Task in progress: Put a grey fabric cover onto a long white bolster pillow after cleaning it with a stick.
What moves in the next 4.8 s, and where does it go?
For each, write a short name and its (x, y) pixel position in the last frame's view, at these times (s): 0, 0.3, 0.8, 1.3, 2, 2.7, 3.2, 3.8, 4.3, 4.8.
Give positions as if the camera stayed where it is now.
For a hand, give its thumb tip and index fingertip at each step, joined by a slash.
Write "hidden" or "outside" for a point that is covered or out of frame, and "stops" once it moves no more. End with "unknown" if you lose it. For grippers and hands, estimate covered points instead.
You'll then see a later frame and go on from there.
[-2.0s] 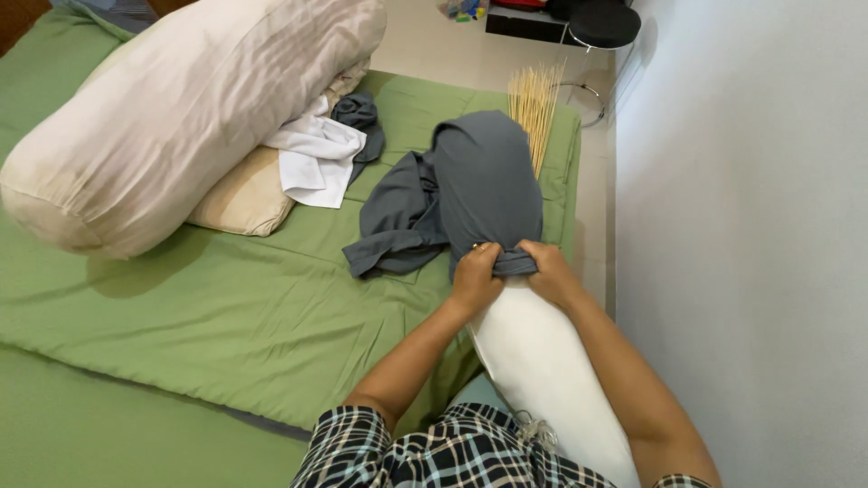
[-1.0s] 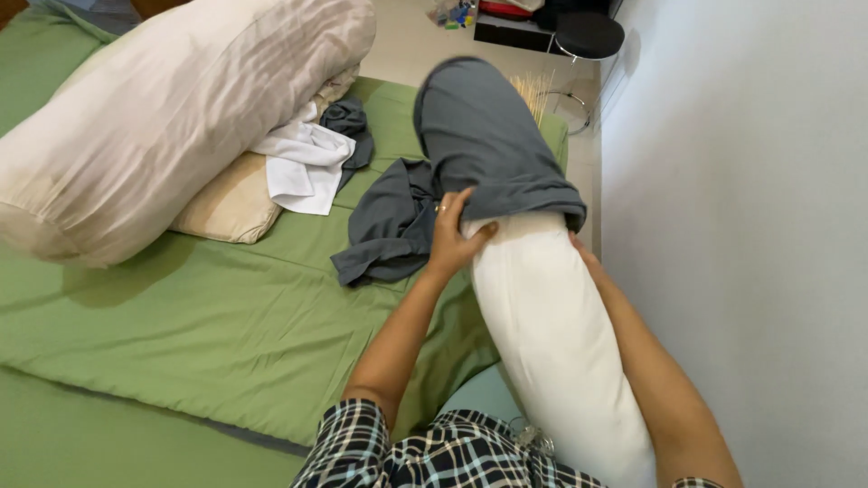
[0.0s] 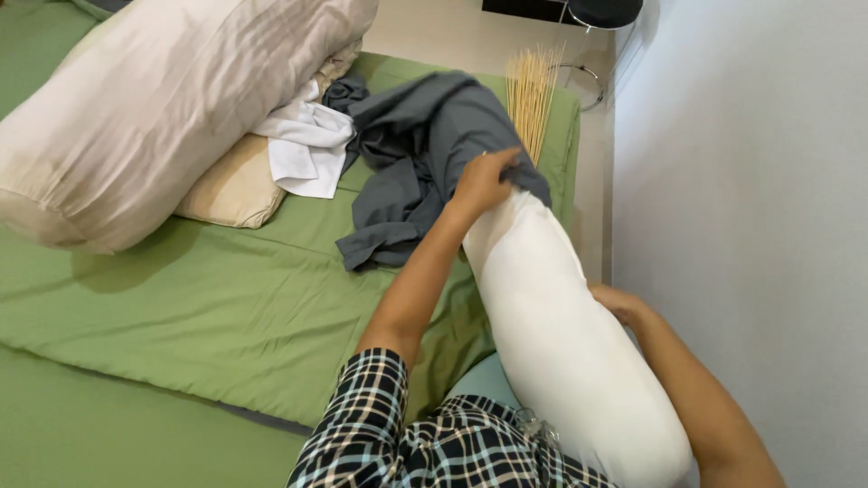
long white bolster pillow: (529, 271) (521, 282) (520, 295) (528, 287) (531, 286) (539, 291) (533, 294) (535, 282) (580, 233) (525, 290)
grey fabric bolster cover: (461, 133) (456, 155) (459, 171) (510, 162) (502, 164) (528, 168) (506, 174) (498, 180) (536, 115) (513, 176)
left hand: (505, 179)/(517, 148) (461, 205)/(452, 185) (525, 260)/(518, 257) (474, 228)/(477, 219) (498, 243)/(497, 224) (513, 265)/(505, 254) (491, 252)/(485, 249) (474, 275)/(470, 261) (530, 235)/(530, 214) (501, 225)/(494, 197)
right hand: (568, 288)/(563, 282) (567, 255)/(562, 238) (529, 236)/(522, 216) (529, 244)/(530, 240) (545, 235)/(546, 226) (559, 252)/(561, 235) (549, 255)/(536, 246) (583, 252)/(594, 234) (608, 232)/(630, 206) (506, 299)/(517, 270)

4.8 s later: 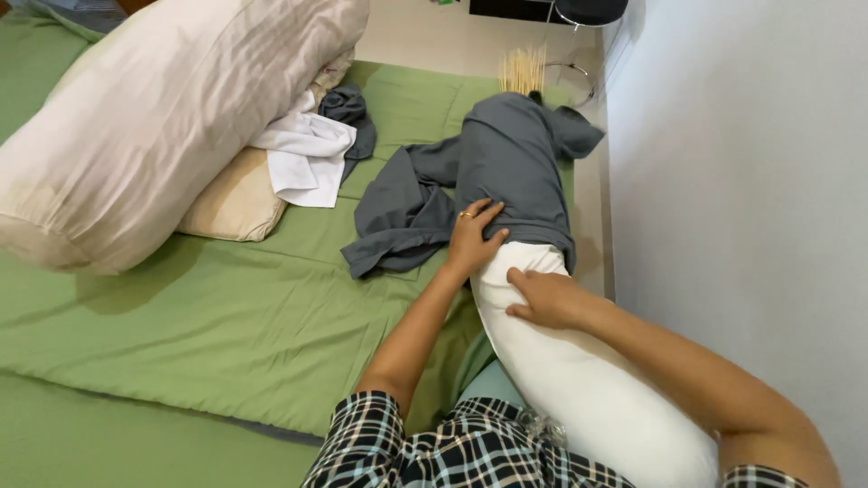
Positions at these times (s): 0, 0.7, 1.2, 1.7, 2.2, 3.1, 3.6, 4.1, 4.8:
grey fabric bolster cover: (513, 174) (457, 181) (505, 170) (495, 176) (496, 173) (509, 162) (512, 170) (486, 175) (487, 187)
left hand: (502, 224)/(494, 196) (525, 243)/(513, 247) (481, 250)/(488, 226) (510, 262)/(506, 251) (484, 243)/(479, 231) (500, 239)/(496, 231) (491, 237)/(487, 233) (467, 234)/(460, 217) (478, 284)/(466, 263)
right hand: (510, 302)/(520, 271) (537, 258)/(523, 231) (526, 267)/(531, 265) (536, 249)/(525, 233) (524, 257)/(508, 247) (540, 222)/(524, 204) (517, 240)/(514, 244) (528, 234)/(540, 194) (573, 253)/(549, 270)

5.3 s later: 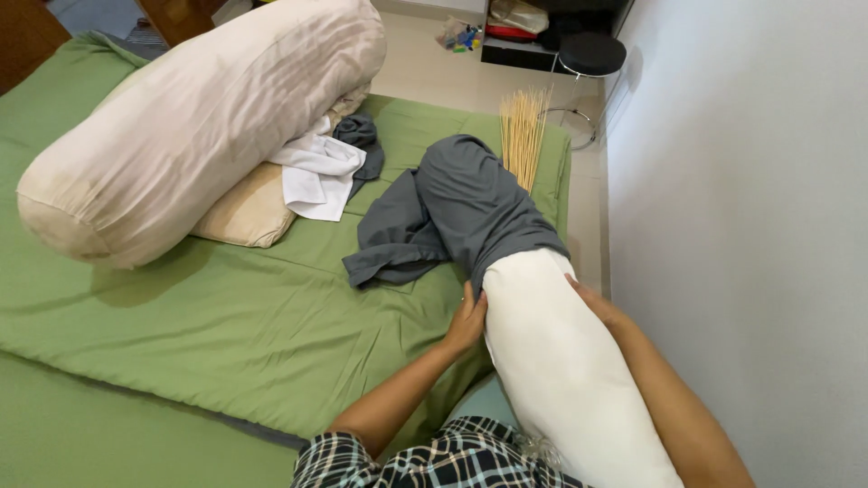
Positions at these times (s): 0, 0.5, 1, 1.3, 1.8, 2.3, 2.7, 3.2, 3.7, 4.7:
long white bolster pillow: (536, 305) (565, 283) (530, 320) (525, 298) (532, 309) (529, 318) (523, 323) (517, 332) (513, 317) (506, 329)
grey fabric bolster cover: (486, 210) (523, 166) (497, 209) (490, 199) (485, 195) (479, 202) (476, 215) (488, 226) (461, 224) (482, 232)
left hand: (484, 294)/(478, 281) (482, 247)/(460, 227) (474, 276)/(475, 272) (480, 243)/(475, 226) (529, 277)/(523, 275) (524, 283)/(518, 285) (493, 238)/(493, 224) (489, 243)/(487, 243) (457, 209)/(448, 196) (477, 265)/(446, 230)
right hand: (566, 278)/(557, 279) (537, 278)/(569, 250) (498, 310)/(519, 283) (535, 254)/(544, 255) (546, 256)/(544, 233) (542, 259)/(538, 257) (531, 270)/(530, 269) (512, 285)/(515, 287) (508, 255)/(508, 248) (513, 268)/(517, 276)

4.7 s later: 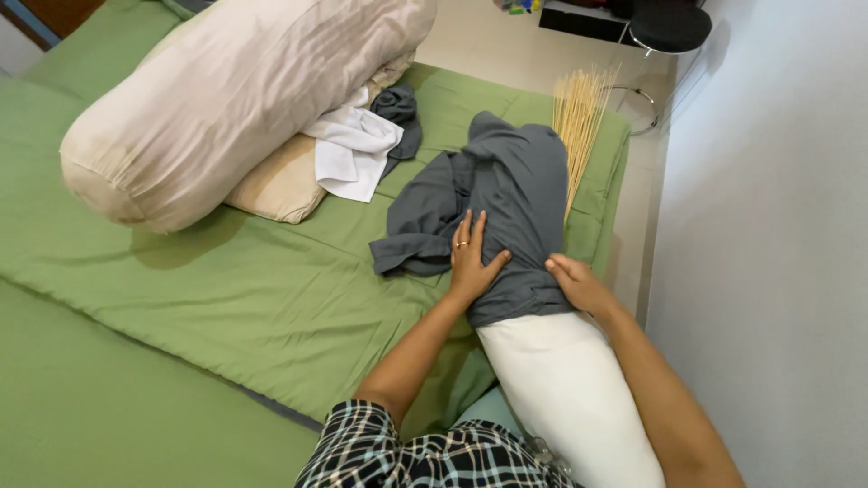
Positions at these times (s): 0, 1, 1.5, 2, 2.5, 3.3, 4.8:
long white bolster pillow: (532, 325) (592, 305) (565, 312) (544, 316) (539, 319) (535, 317) (538, 307)
grey fabric bolster cover: (518, 221) (555, 211) (543, 196) (513, 211) (504, 216) (487, 217) (529, 232)
left hand: (509, 255)/(480, 215) (535, 276)/(536, 257) (503, 220)/(496, 200) (520, 268)/(516, 270) (496, 242)/(497, 233) (517, 265)/(504, 273) (494, 227)/(494, 220)
right hand: (547, 263)/(551, 271) (606, 274)/(627, 236) (519, 306)/(521, 271) (549, 249)/(546, 221) (536, 247)/(539, 248) (533, 257)/(538, 233) (552, 237)/(563, 244)

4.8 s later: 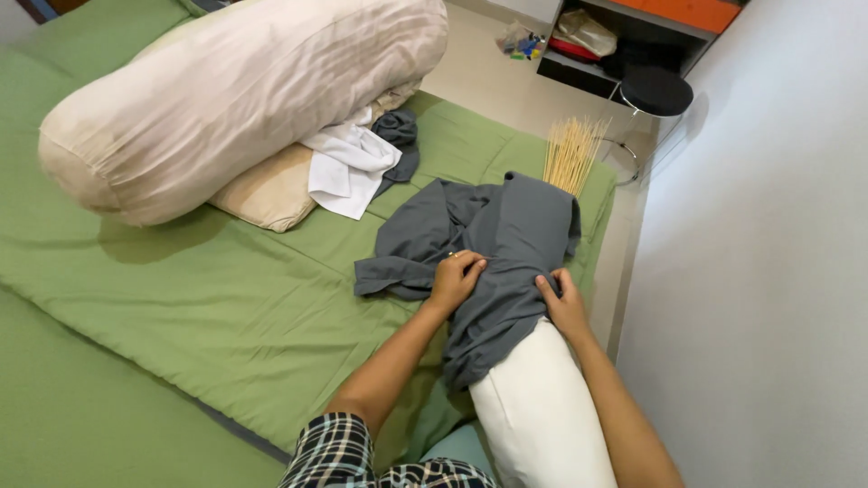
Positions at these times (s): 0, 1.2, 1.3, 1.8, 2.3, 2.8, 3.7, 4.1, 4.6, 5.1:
grey fabric bolster cover: (515, 271) (489, 268) (491, 270) (496, 271) (496, 265) (501, 256) (533, 257) (493, 249) (496, 251) (505, 268)
left hand: (483, 263)/(483, 255) (461, 266)/(458, 255) (463, 262)/(461, 259) (478, 289)/(468, 294) (473, 266)/(466, 267) (474, 281)/(469, 280) (489, 292)/(487, 290) (471, 235)/(466, 217) (524, 309)/(523, 305) (504, 283)/(505, 263)
right hand: (537, 278)/(546, 286) (517, 285)/(519, 287) (517, 282)/(521, 287) (507, 281)/(521, 292) (525, 286)/(532, 285) (554, 326)/(546, 312) (496, 331)/(513, 300) (531, 279)/(536, 260) (541, 268)/(541, 254) (539, 293)/(539, 298)

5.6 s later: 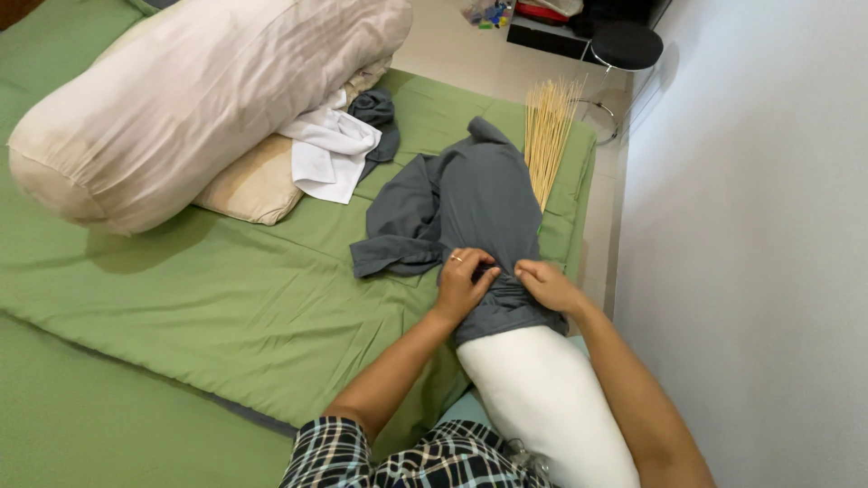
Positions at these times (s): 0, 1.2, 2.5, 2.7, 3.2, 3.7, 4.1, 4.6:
long white bolster pillow: (510, 329) (515, 327) (506, 333) (508, 332) (513, 330) (519, 331) (532, 335) (576, 295)
grey fabric bolster cover: (494, 237) (509, 246) (487, 250) (503, 250) (507, 248) (502, 246) (502, 245) (534, 174)
left hand: (498, 272)/(489, 268) (477, 248)/(473, 250) (482, 257)/(474, 227) (497, 261)/(498, 233) (476, 254)/(470, 264) (493, 280)/(470, 281) (483, 293)/(464, 283) (501, 261)/(497, 245)
right hand: (517, 270)/(519, 274) (536, 283)/(544, 291) (519, 257)/(518, 256) (524, 254)/(527, 256) (522, 258)/(544, 259) (535, 257)/(547, 261) (560, 289)/(555, 294) (555, 276)/(564, 213)

